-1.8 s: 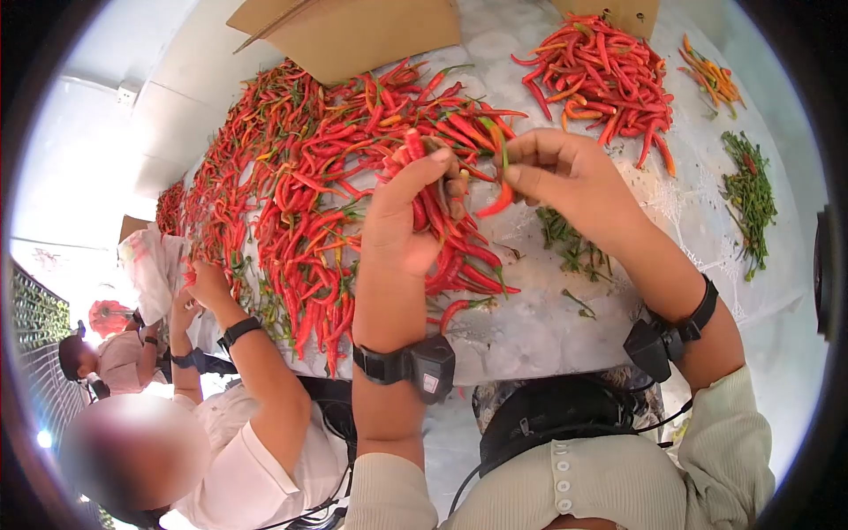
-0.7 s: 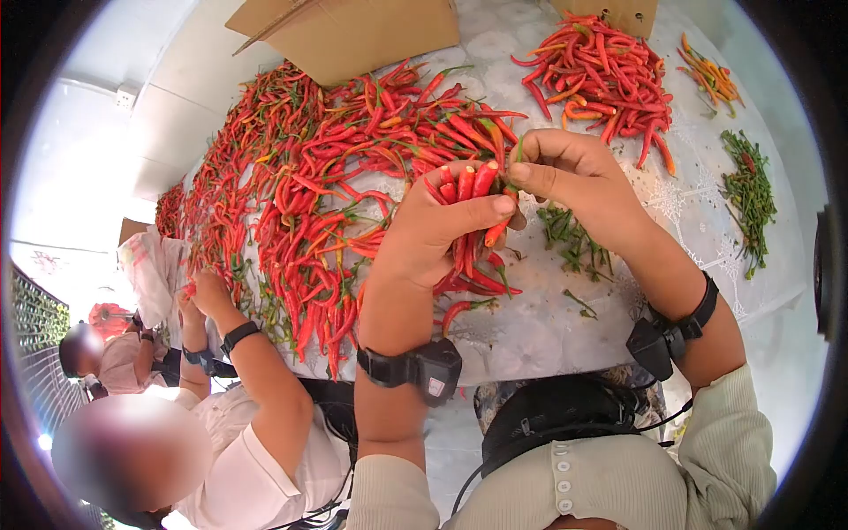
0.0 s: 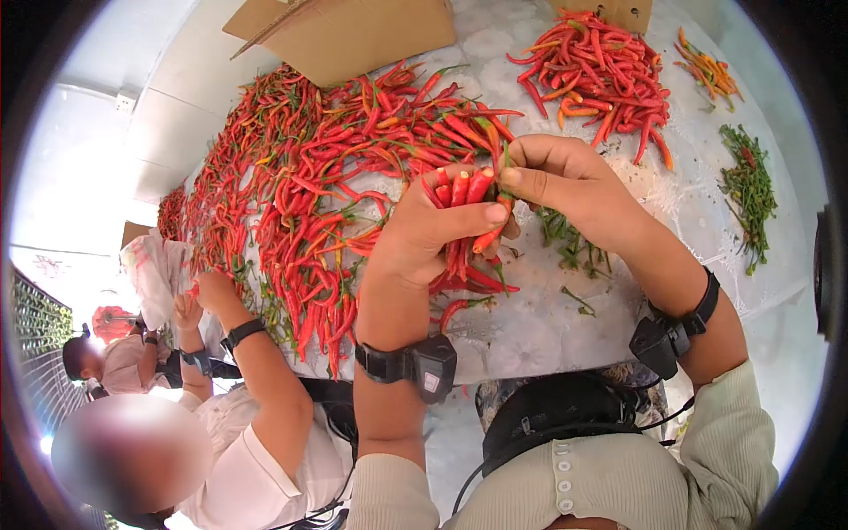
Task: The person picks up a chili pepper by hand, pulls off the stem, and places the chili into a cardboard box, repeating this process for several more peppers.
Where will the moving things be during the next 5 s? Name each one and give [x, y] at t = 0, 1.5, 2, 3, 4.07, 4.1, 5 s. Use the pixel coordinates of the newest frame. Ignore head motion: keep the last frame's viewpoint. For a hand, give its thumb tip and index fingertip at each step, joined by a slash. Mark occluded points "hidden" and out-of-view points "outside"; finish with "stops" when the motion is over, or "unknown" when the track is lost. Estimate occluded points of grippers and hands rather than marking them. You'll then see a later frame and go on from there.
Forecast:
bunch of red chilies: [458, 212] [457, 201] [446, 202] [445, 200] [442, 202] [440, 201] [411, 191]
curved orange-red chili: [493, 231] [486, 219] [482, 206] [480, 213] [471, 217] [471, 216] hidden
left hand: [500, 212]/[501, 182] [497, 196]/[481, 178] [486, 193]/[481, 174] [474, 192]/[483, 175] [476, 198]/[473, 165] [474, 198]/[473, 166] [409, 153]/[405, 141]
right hand: [505, 177]/[501, 192] [519, 190]/[522, 174] [521, 174]/[512, 171] [514, 176]/[508, 166] [502, 177]/[499, 169] [503, 175]/[501, 169] [501, 200]/[491, 184]

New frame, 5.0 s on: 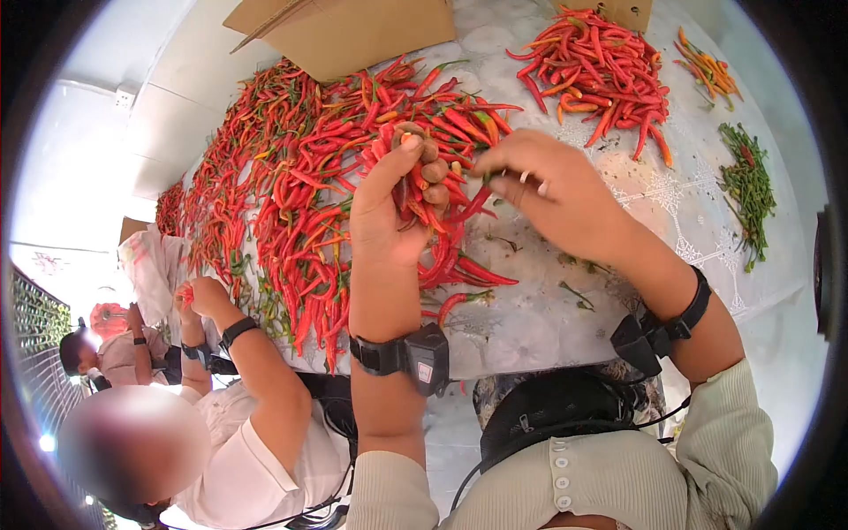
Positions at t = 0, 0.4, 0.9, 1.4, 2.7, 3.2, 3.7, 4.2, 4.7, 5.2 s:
bunch of red chilies: [409, 183] [411, 182] [450, 191] [453, 190] [432, 183] [424, 181] [428, 177] [404, 183] [426, 179] [451, 197]
red chili pepper: [470, 207] [484, 159] [487, 200] [485, 209] hidden hidden hidden hidden hidden hidden
red chili pepper: hidden hidden hidden hidden [502, 144] [495, 138] [463, 165] hidden hidden hidden
red chili pepper: hidden hidden hidden hidden [483, 194] [483, 194] [483, 194] [476, 204] [469, 143] [490, 193]
left hand: [408, 145]/[404, 133] [420, 144]/[413, 133] [486, 170]/[488, 155] [487, 172]/[487, 159] [463, 164]/[459, 144] [459, 156]/[439, 137] [451, 143]/[444, 131] [377, 144]/[384, 139] [434, 143]/[436, 131] [478, 170]/[474, 152]
right hand: [500, 192]/[490, 176] [524, 123]/[510, 130] [510, 139]/[504, 160] [508, 150]/[513, 160] [533, 125]/[519, 108] [533, 127]/[528, 106] [498, 183]/[498, 165] [513, 203]/[512, 190] [493, 176]/[496, 164] [507, 139]/[497, 147]

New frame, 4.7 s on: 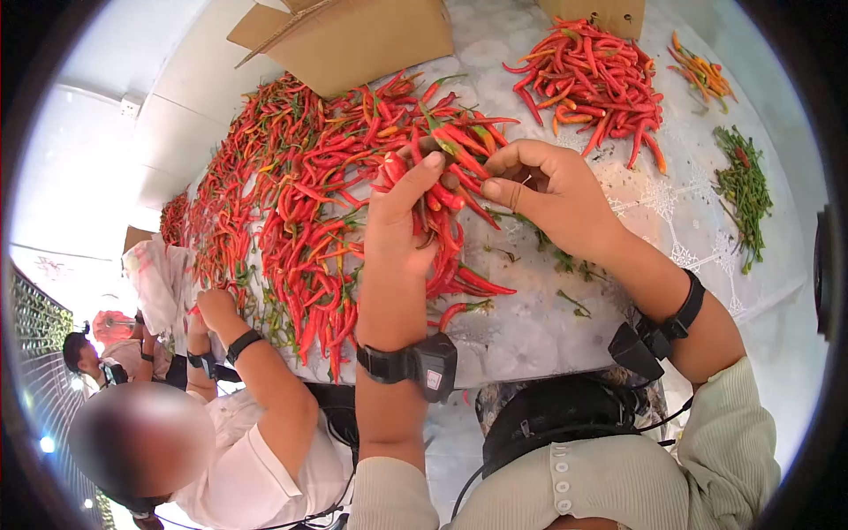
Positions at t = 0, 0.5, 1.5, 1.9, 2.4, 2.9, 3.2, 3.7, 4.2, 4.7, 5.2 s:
bunch of red chilies: [425, 193] [448, 210] [457, 214] [409, 193] [396, 197] [403, 191] [426, 191] [384, 192] [393, 196] [449, 206] [428, 200]
red chili pepper: [465, 159] [485, 206] [491, 220] hidden hidden hidden hidden hidden hidden hidden hidden
stemless red chili pepper: [482, 284] [482, 284] [482, 284] [482, 284] [480, 279] [470, 184] [470, 163] hidden hidden hidden hidden
dark red chili pepper: hidden hidden hidden hidden hidden hidden hidden hidden [456, 262] [479, 208] [473, 218]
left hand: [432, 158]/[434, 147] [474, 184]/[470, 167] [492, 194]/[482, 176] [382, 154]/[403, 151] [363, 162]/[378, 150] [379, 165]/[388, 146] [450, 171]/[434, 147] [353, 166]/[366, 149] [368, 164]/[377, 152] [460, 183]/[461, 171] [435, 193]/[435, 153]
right hand: [489, 189]/[491, 177] [501, 154]/[492, 162] [510, 177]/[516, 171] [519, 191]/[520, 179] [512, 279]/[503, 261] [496, 178]/[488, 177] [499, 163]/[493, 169] [482, 266]/[461, 250] [484, 269]/[473, 247] [494, 173]/[492, 167] [492, 207]/[495, 190]

